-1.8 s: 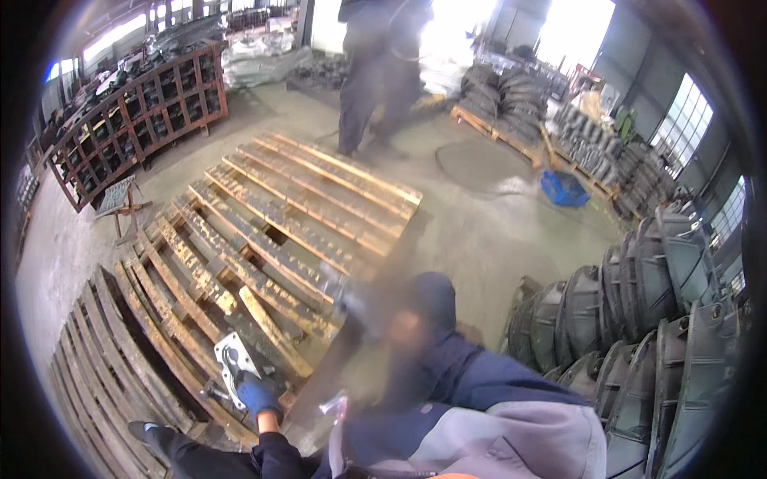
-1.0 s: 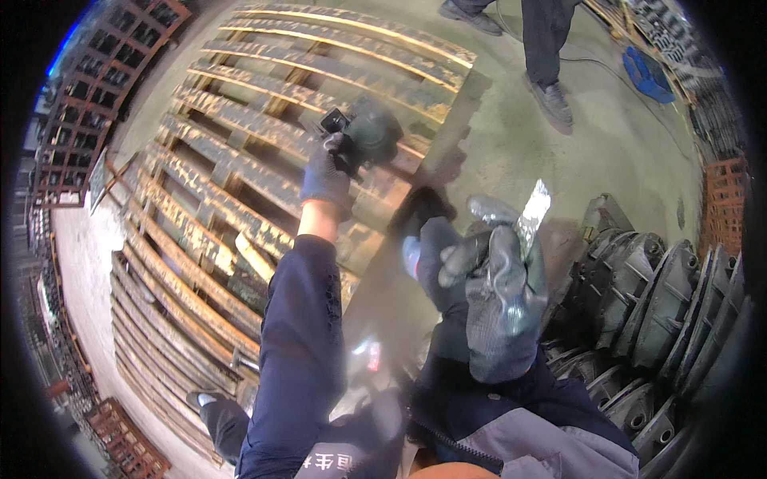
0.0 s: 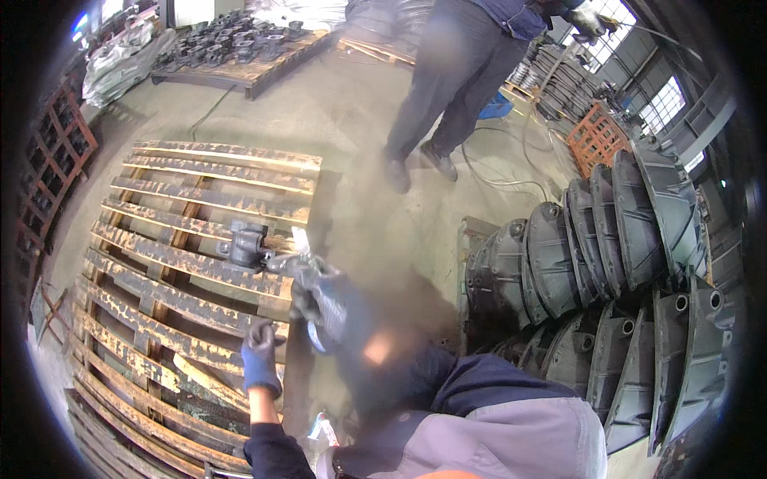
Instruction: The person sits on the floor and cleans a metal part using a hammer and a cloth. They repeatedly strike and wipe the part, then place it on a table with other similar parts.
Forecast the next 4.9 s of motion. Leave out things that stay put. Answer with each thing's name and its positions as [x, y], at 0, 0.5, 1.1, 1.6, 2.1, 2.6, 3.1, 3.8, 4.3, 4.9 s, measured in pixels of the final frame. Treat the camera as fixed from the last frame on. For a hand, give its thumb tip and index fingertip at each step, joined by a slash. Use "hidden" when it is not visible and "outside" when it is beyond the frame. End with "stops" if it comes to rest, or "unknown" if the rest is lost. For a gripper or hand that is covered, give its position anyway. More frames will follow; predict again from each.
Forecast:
small shiny scraper blade: [301, 245] [272, 248] [275, 329] [281, 385] stops
left hand: [267, 327]/[271, 322] outside outside outside outside outside outside outside stops
right hand: [290, 269]/[280, 270] [265, 263]/[264, 270] [300, 364]/[308, 358] [277, 393]/[287, 379] [271, 394]/[273, 378] [269, 392]/[278, 377] [270, 393]/[276, 375] [266, 394]/[274, 374] [268, 391]/[279, 376] [272, 396]/[280, 380]

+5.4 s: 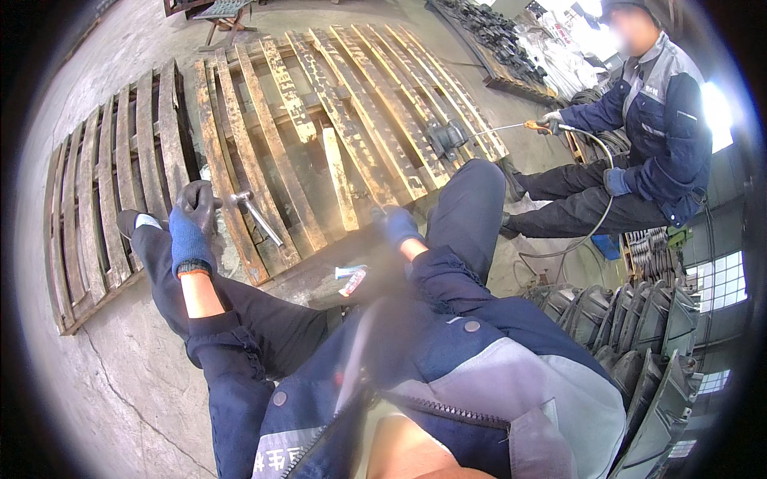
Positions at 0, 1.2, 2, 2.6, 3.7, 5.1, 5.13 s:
gray cast metal housing: [446, 139] [446, 139] [446, 139] [446, 139] [446, 139] [512, 150] [508, 149]
small shiny scraper blade: [380, 211] [376, 213] [374, 213] [373, 216] [372, 218] [547, 123] [547, 118]
left hand: [205, 186]/[207, 184] [208, 189]/[209, 186] [226, 184]/[228, 184] [227, 186]/[228, 184] [230, 186]/[232, 183] [488, 178]/[481, 165] [487, 180]/[482, 167]
right hand: [373, 209]/[383, 214] [372, 209]/[376, 214] [374, 213]/[374, 222] [367, 213]/[372, 217] [367, 217]/[369, 221] [522, 135]/[522, 135] [523, 130]/[522, 131]

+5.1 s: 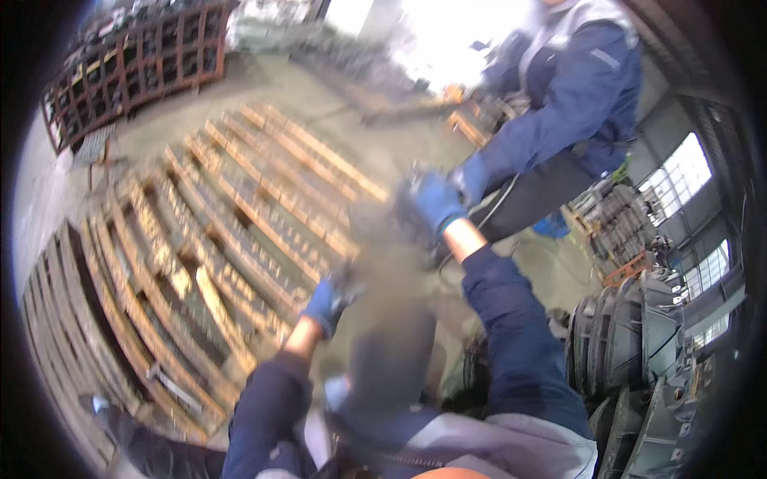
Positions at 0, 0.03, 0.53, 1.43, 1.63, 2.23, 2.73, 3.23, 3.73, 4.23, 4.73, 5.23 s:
gray cast metal housing: [389, 218] [382, 222] [259, 369] [215, 366] [218, 363] [217, 370] [205, 369] stops
small shiny scraper blade: [417, 170] [412, 168] [261, 315] [234, 341] [237, 335] [249, 354] [277, 346] [301, 338] [297, 340] hidden hidden hidden
left hand: [359, 281]/[352, 263] [360, 283]/[353, 263] [233, 368]/[225, 361] [240, 374]/[214, 366] [245, 371]/[218, 364] [192, 366]/[173, 354] [218, 386]/[206, 382] [213, 381]/[188, 380] [209, 382]/[185, 377] stops
right hand: [389, 203]/[390, 201] [385, 199]/[386, 199] [259, 336]/[254, 329] [245, 358]/[235, 354] [251, 341]/[242, 356] [249, 367]/[246, 362] [194, 357]/[196, 349] [296, 358]/[297, 352] [297, 343]/[301, 341] stops

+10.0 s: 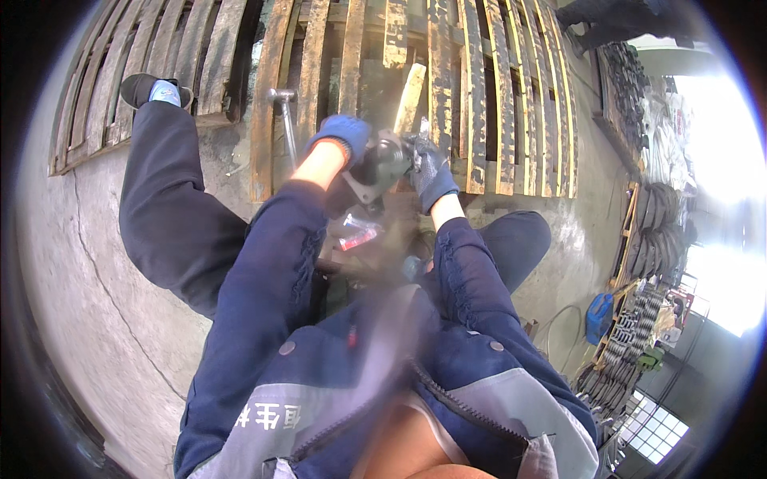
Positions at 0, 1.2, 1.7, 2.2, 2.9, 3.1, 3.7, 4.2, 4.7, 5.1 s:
gray cast metal housing: [379, 165] [327, 185] [341, 178] [345, 178] stops
small shiny scraper blade: [424, 129] [386, 199] [380, 202] [371, 205] [366, 194] [369, 192] [368, 199] [368, 202] [386, 186] [402, 163]
left hand: [354, 148]/[356, 140] [298, 157]/[295, 141] [309, 148]/[308, 129] [313, 147]/[307, 127] [314, 146]/[309, 128] [315, 146]/[310, 128] [314, 145]/[311, 126] [315, 147]/[310, 127] [315, 153]/[299, 135] [305, 166]/[299, 136]
right hand: [413, 150]/[406, 139] [381, 220]/[376, 216] [394, 207]/[389, 200] [397, 211]/[382, 198] [392, 203]/[374, 198] [392, 200]/[378, 195] [390, 201]/[376, 191] [388, 203]/[381, 199] [401, 217]/[393, 208] [388, 192]/[384, 174]

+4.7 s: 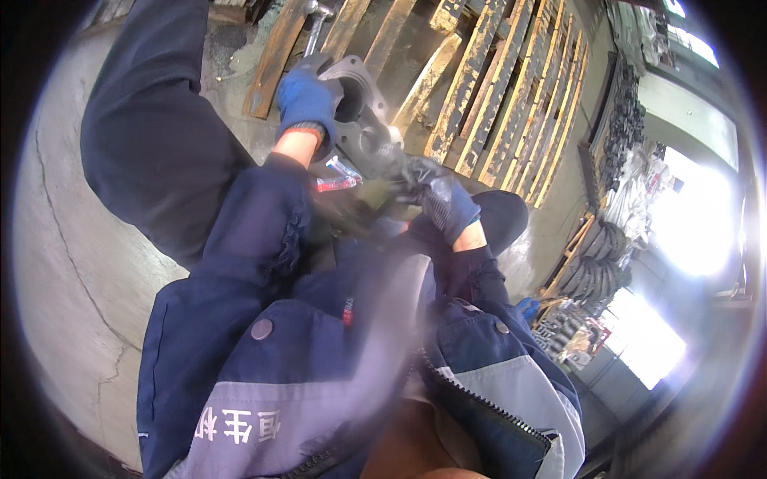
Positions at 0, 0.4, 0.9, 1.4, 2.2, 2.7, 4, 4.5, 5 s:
gray cast metal housing: [358, 117] [361, 120] [364, 101] [362, 96] [358, 76] [357, 77] [365, 81] stops
small shiny scraper blade: [397, 143] [422, 126] [432, 64] [429, 84] [379, 70] [377, 68] [377, 60] hidden hidden
left hand: [335, 83]/[323, 59] [318, 93]/[322, 60] [329, 104]/[307, 81] [339, 103]/[323, 86] [354, 101]/[328, 96] [355, 103]/[332, 95] stops
right hand: [402, 177]/[395, 166] [398, 149]/[400, 130] [417, 85]/[429, 61] [419, 98]/[427, 87] [371, 86]/[376, 72] [382, 78]/[378, 75] [390, 62]/[391, 64] [377, 69]/[378, 72] [378, 78]/[374, 67]

